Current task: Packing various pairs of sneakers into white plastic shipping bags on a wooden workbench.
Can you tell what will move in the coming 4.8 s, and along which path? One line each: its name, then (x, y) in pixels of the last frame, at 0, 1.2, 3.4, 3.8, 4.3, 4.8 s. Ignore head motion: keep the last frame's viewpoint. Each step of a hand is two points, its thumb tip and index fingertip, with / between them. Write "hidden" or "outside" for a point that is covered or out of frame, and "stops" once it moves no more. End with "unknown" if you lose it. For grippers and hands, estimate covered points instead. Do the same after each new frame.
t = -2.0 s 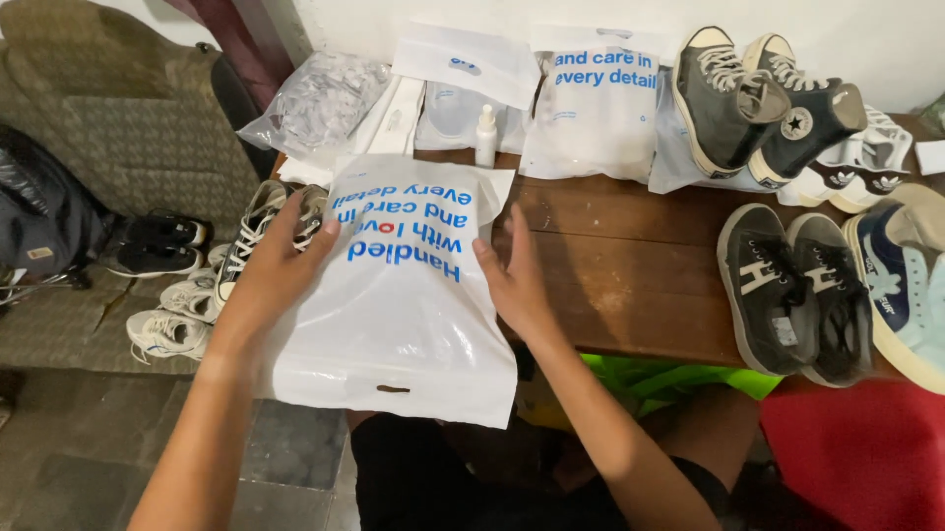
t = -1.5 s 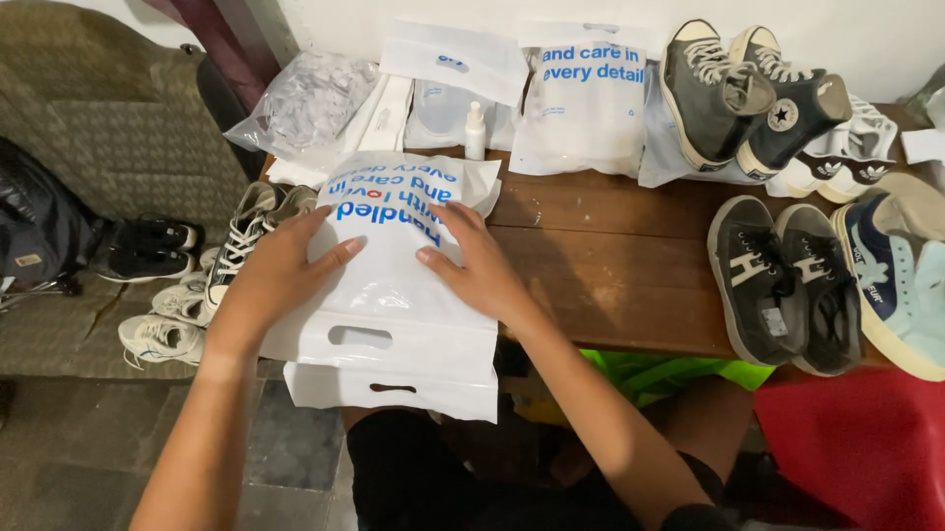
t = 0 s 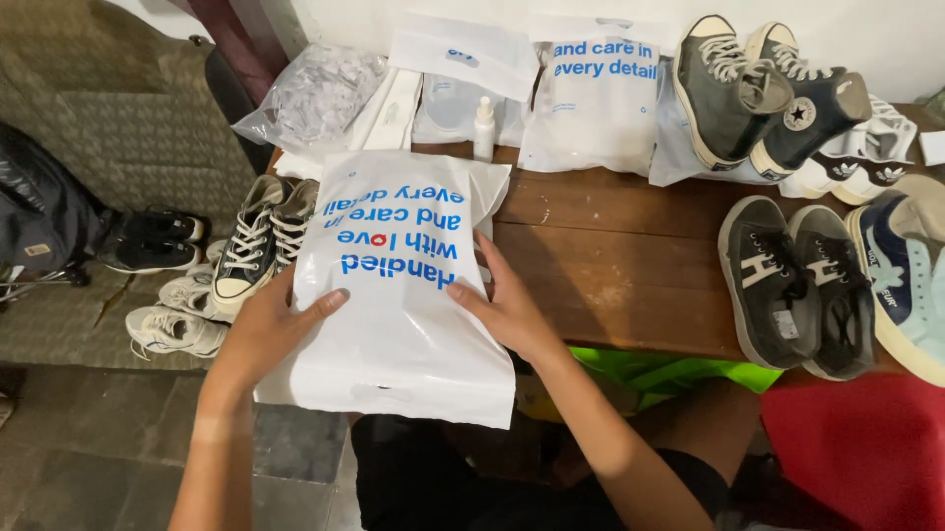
pair of black sneakers with white H logo: (794, 286) (794, 286) (616, 256) stops
left hand: (359, 287)/(314, 263) (460, 360)/(474, 333) (443, 482)/(467, 461) (329, 210)/(349, 194) (387, 129)/(384, 117) (406, 145)/(382, 135)
right hand: (448, 283)/(477, 231) (594, 295)/(599, 270) (609, 273)/(640, 290) (574, 187)/(594, 200) (440, 148)/(440, 149) (474, 141)/(470, 141)

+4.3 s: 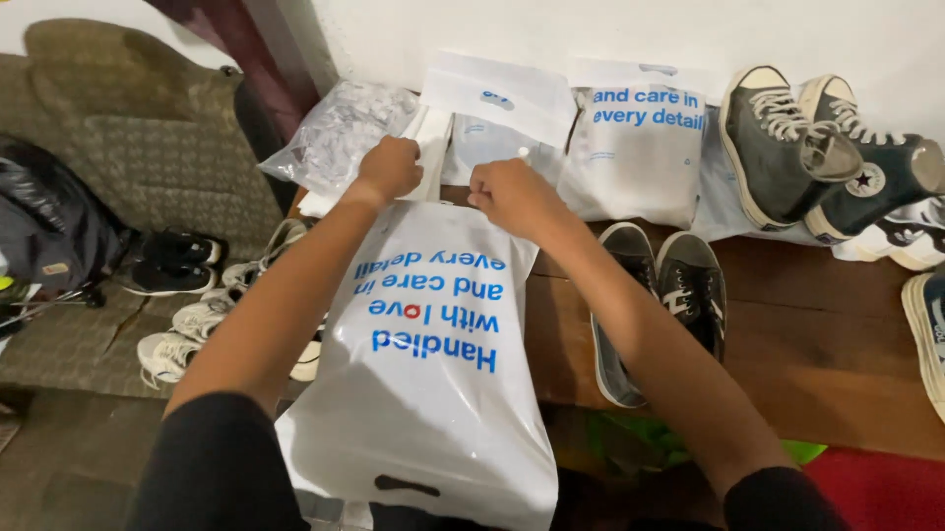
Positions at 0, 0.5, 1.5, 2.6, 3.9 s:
flat white plastic bag with blue lettering: (425, 148) (424, 142) (419, 155) (419, 149) (404, 143)
left hand: (418, 172)/(415, 159) (435, 185)/(411, 173) (406, 165)/(404, 160) (384, 198)/(395, 181) (386, 203)/(396, 172)
right hand: (478, 203)/(477, 204) (516, 202)/(511, 201) (465, 195)/(463, 190) (413, 193)/(399, 189) (418, 80)/(402, 93)

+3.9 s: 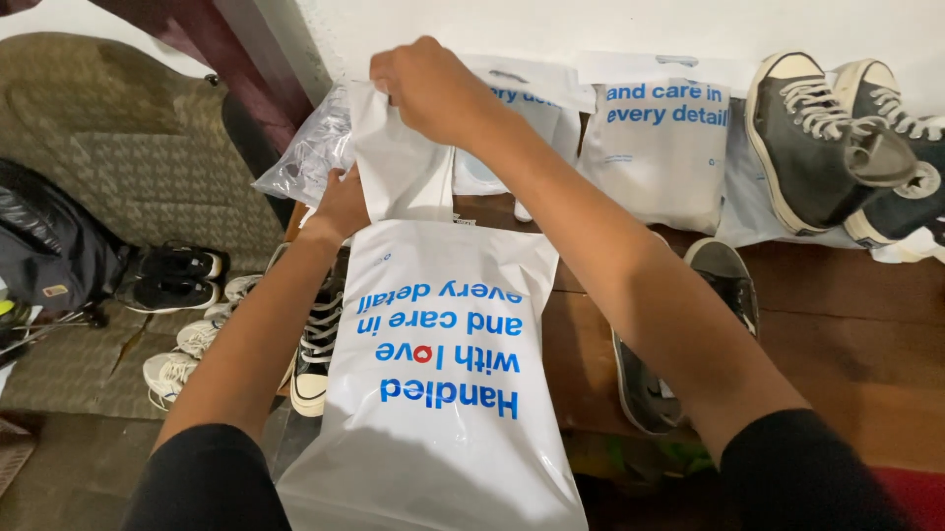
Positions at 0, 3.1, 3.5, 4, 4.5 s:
flat white plastic bag with blue lettering: (402, 156) outside (705, 222) (689, 234) (695, 236)
left hand: (386, 215)/(394, 181) (745, 159)/(779, 142) (624, 300)/(634, 292) (670, 343)/(674, 344) (690, 335)/(687, 327)
right hand: (412, 89)/(396, 105) outside (819, 331)/(805, 334) (798, 354)/(792, 357) (759, 373)/(745, 371)

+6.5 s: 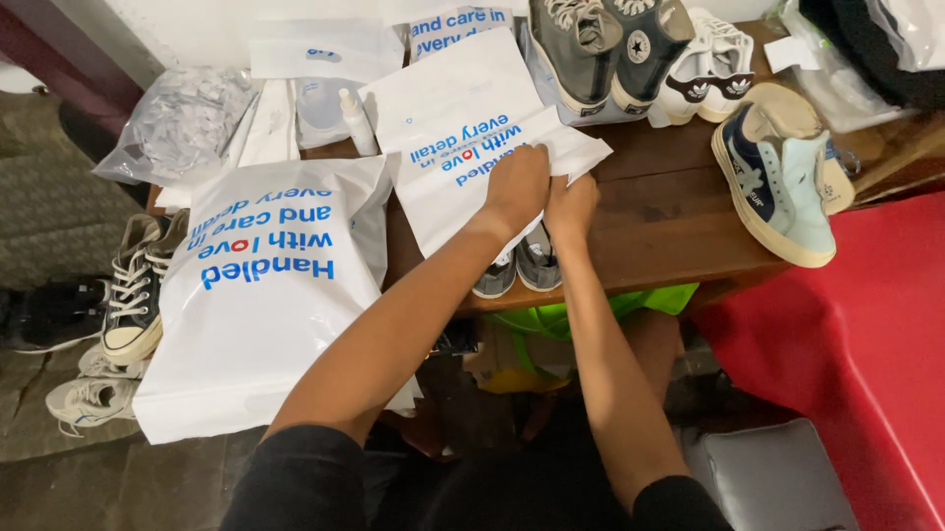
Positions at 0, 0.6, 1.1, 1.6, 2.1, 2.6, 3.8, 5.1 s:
flat white plastic bag with blue lettering: (470, 139) (474, 137) (476, 141) (474, 144) (487, 151) (488, 160) (515, 155) (482, 48)
left hand: (535, 172)/(535, 174) (565, 153)/(557, 150) (557, 150)/(543, 148) (507, 141)/(515, 137) (486, 132)/(502, 135) (514, 182)/(534, 159) (455, 225)/(459, 167) (432, 132)/(421, 105)
right hand: (564, 166)/(555, 178) (568, 157)/(555, 174) (577, 153)/(569, 168) (574, 187)/(579, 195) (565, 202)/(593, 178) (489, 229)/(514, 192) (595, 182)/(600, 150) (548, 115)/(557, 123)

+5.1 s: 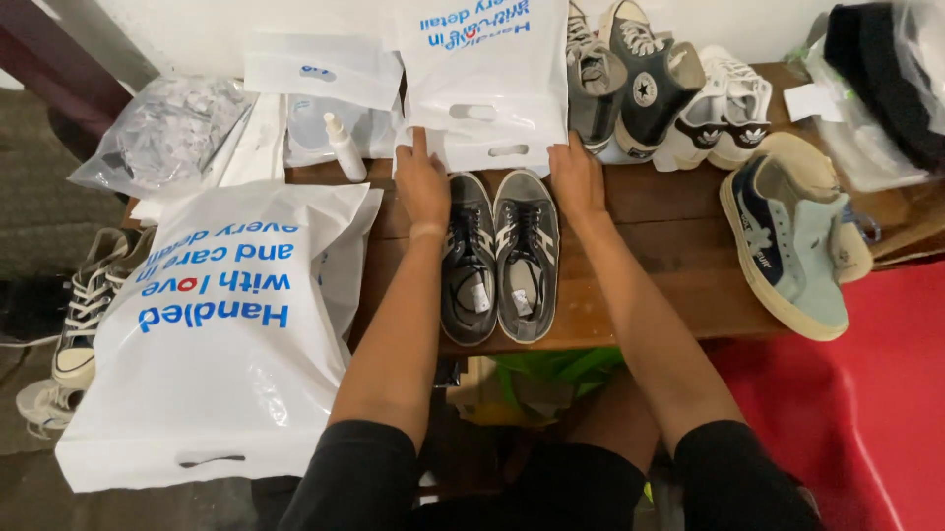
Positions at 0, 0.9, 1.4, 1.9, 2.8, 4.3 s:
filled white plastic bag with blue lettering: (214, 333) (214, 333) (214, 333) (214, 333) (214, 333) (520, 287)
flat white plastic bag with blue lettering: (484, 71) (478, 73) (484, 100) (472, 110) (442, 114) (442, 114)
left hand: (427, 154)/(416, 126) (431, 178)/(424, 177) (422, 210)/(427, 213) (421, 243)/(428, 244) (415, 295)/(398, 267) (437, 323)/(441, 341)
right hand: (549, 145)/(559, 152) (548, 169)/(548, 170) (564, 191)/(555, 203) (567, 227)/(554, 229) (393, 284)/(390, 253) (603, 356)/(594, 295)

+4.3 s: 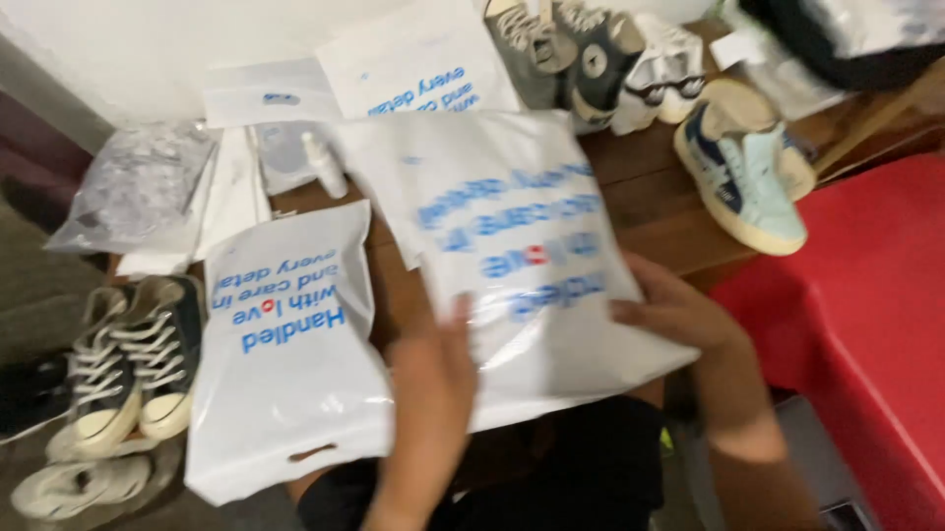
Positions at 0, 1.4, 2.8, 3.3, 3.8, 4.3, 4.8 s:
filled white plastic bag with blue lettering: (524, 265) (672, 231) stops
pair of black sneakers with white H logo: (494, 262) (494, 262) (483, 267) (479, 265) (466, 269) (470, 281) (470, 281)
flat white plastic bag with blue lettering: (413, 80) (413, 80) (428, 121) (425, 120) (399, 140) (407, 140) (411, 140)
left hand: (459, 312)/(464, 329) (622, 323)/(595, 283) (411, 248)/(402, 221) (398, 246)/(393, 227) (384, 270)/(378, 245) (387, 275)/(359, 244) (388, 262)/(403, 259)
right hand: (611, 312)/(589, 261) (759, 255)/(768, 240) (499, 286)/(506, 282) (498, 284)/(504, 280) (479, 282)/(487, 277) (530, 223)/(526, 194) (539, 217)/(529, 214)

